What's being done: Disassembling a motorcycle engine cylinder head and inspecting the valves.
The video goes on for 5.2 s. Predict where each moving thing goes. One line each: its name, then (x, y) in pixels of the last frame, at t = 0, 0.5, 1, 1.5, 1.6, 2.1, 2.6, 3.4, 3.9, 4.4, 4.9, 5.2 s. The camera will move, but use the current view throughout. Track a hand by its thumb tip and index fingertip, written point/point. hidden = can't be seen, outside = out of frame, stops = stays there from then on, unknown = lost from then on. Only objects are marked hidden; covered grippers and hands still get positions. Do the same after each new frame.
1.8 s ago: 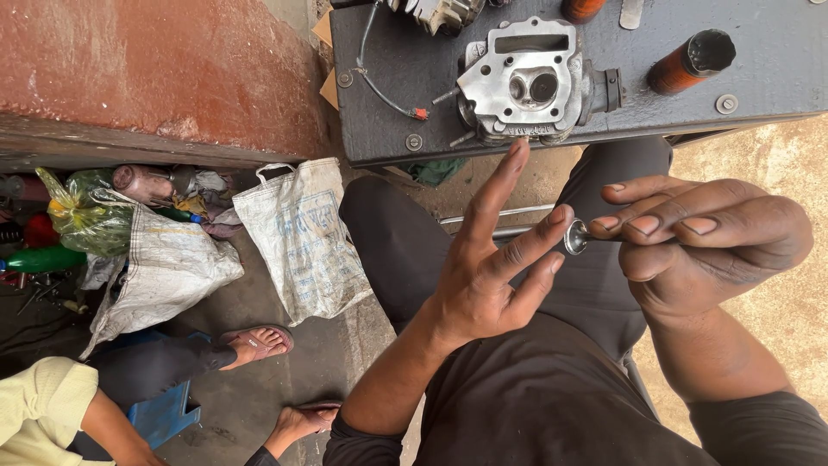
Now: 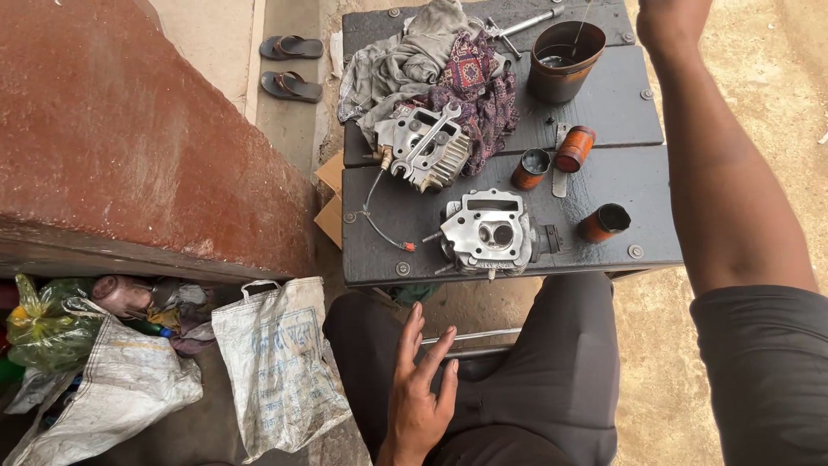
small steel engine valve: hidden hidden hidden (531, 192) (521, 203) (506, 216) (510, 217) (511, 215) (506, 227) stops
left hand: (454, 363)/(454, 329) (453, 356)/(450, 321) (463, 360)/(457, 321) (467, 358)/(462, 319) (468, 357)/(464, 318) (473, 359)/(469, 319) (473, 338)/(457, 296) (489, 262)/(429, 201) (489, 264)/(431, 201) (494, 265)/(432, 203) (500, 267)/(443, 208) (499, 266)/(436, 205)

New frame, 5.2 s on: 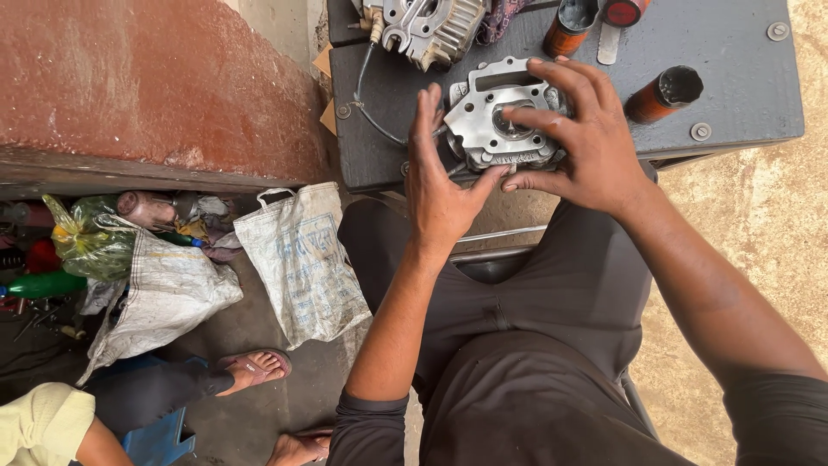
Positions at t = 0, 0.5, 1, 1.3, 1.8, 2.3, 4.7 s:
open-ended steel spanner: (411, 13) (411, 13) (411, 13) (411, 13) (411, 13) outside (357, 174)
left hand: (507, 167)/(421, 94) (503, 196)/(416, 116) (516, 191)/(425, 119) (512, 157)/(460, 102) (478, 122)/(446, 123) (422, 19)/outside (400, 203)/(375, 175)
right hand: (505, 191)/(512, 112) (516, 188)/(562, 90) (524, 189)/(558, 106) (520, 215)/(574, 119) (522, 156)/(554, 43) (500, 163)/(519, 64) outside

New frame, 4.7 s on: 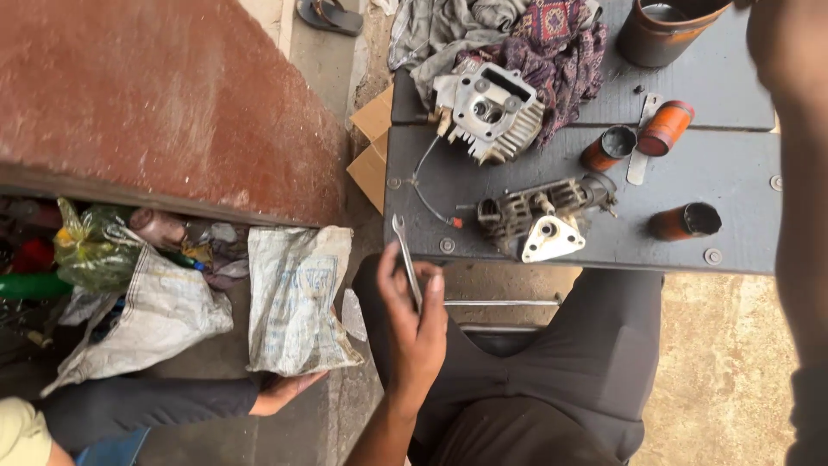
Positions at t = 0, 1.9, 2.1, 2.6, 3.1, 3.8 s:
cylinder head with polished face and spark plug: (543, 216) (501, 241) (499, 234) (503, 237) (506, 231) (493, 246)
T-handle socket wrench: hidden (488, 289) (489, 283) (483, 274) (487, 269) (479, 259)
left hand: (437, 286)/(415, 254) (498, 316)/(488, 315) (496, 312)/(485, 310) (484, 303)/(467, 302) (491, 291)/(479, 297) (477, 278)/(482, 287)
right hand: (763, 23)/(738, 31) (487, 225)/(499, 174) (484, 216)/(500, 164) (495, 210)/(516, 162) (517, 195)/(530, 156) (500, 201)/(522, 162)

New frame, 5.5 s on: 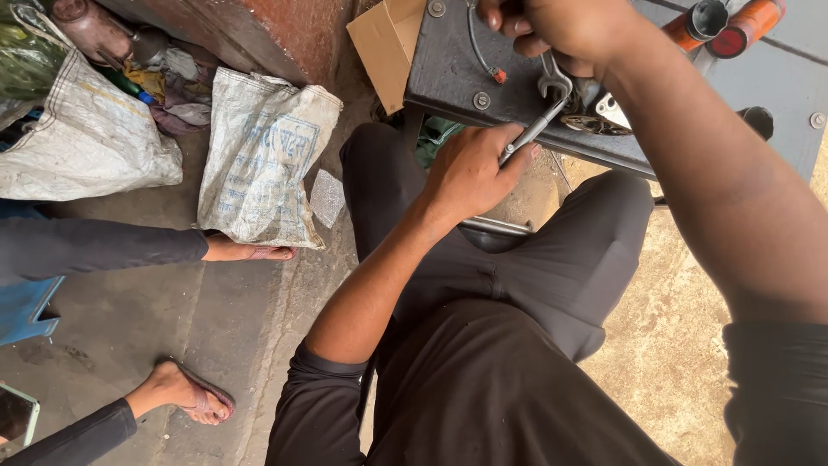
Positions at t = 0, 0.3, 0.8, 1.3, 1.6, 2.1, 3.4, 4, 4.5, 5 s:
open-ended steel spanner: (550, 65) (549, 81) hidden hidden hidden hidden hidden (452, 115) (430, 108) (442, 108)
T-handle socket wrench: (533, 131) (536, 135) (535, 138) (534, 138) (539, 136) (518, 156) (521, 171) (526, 173) stops
left hand: (534, 146)/(517, 153) (541, 149)/(521, 153) (542, 156)/(520, 161) (540, 152)/(526, 169) (521, 160)/(511, 152) (504, 208)/(495, 178) (499, 201)/(497, 164) (534, 195)/(546, 192) (482, 171)/(502, 157) (540, 170)/(545, 179)
right hand: outside/(501, 12) outside/(467, 33) (452, 12)/(464, 64) (455, 2)/(467, 53) (445, 34)/(464, 75) (444, 46)/(464, 85) (442, 80)/(456, 106) (444, 106)/(456, 115) (444, 117)/(451, 122) (447, 125)/(449, 120)

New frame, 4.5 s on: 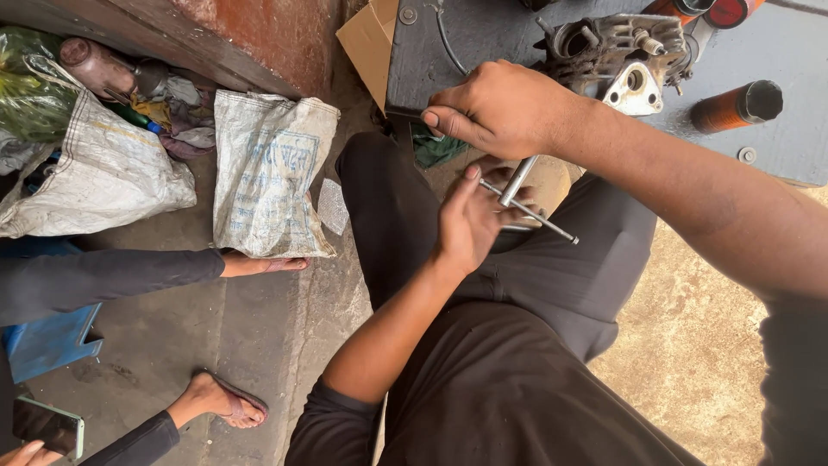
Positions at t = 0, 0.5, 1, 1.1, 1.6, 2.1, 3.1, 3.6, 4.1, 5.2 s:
cylinder head with polished face and spark plug: (617, 60) (617, 60) (617, 60) (617, 60) (617, 60) (617, 60) (617, 60) (617, 60) (617, 60) (585, 69)
open-ended steel spanner: (414, 114) (428, 112) (441, 111) (444, 118) hidden hidden hidden hidden hidden outside
T-handle socket wrench: (520, 176) (528, 172) (515, 179) (513, 179) (507, 180) (520, 180) (524, 165) (521, 150) (523, 144) (510, 147)
left hand: (475, 173)/(496, 155) (537, 164)/(545, 173) (533, 176)/(534, 185) (536, 182)/(534, 194) (535, 184)/(521, 196) (543, 187)/(543, 190) (531, 184)/(536, 169) (524, 180)/(527, 167) (520, 171)/(531, 176) (496, 172)/(503, 182)
right hand: (428, 123)/(439, 125) (434, 130)/(439, 122) (433, 119)/(451, 103) (435, 119)/(445, 106) (424, 142)/(443, 121) (433, 140)/(448, 121) (455, 89)/(469, 77) unknown

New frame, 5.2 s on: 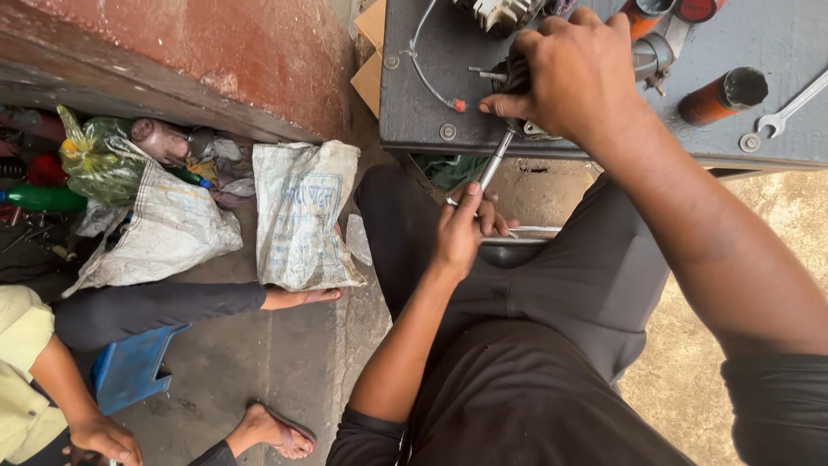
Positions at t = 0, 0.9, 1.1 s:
left hand: (482, 189)/(493, 198) (490, 186)/(479, 185) (488, 183)/(472, 183)
right hand: (489, 117)/(531, 48) (485, 115)/(526, 27) (481, 115)/(524, 23)

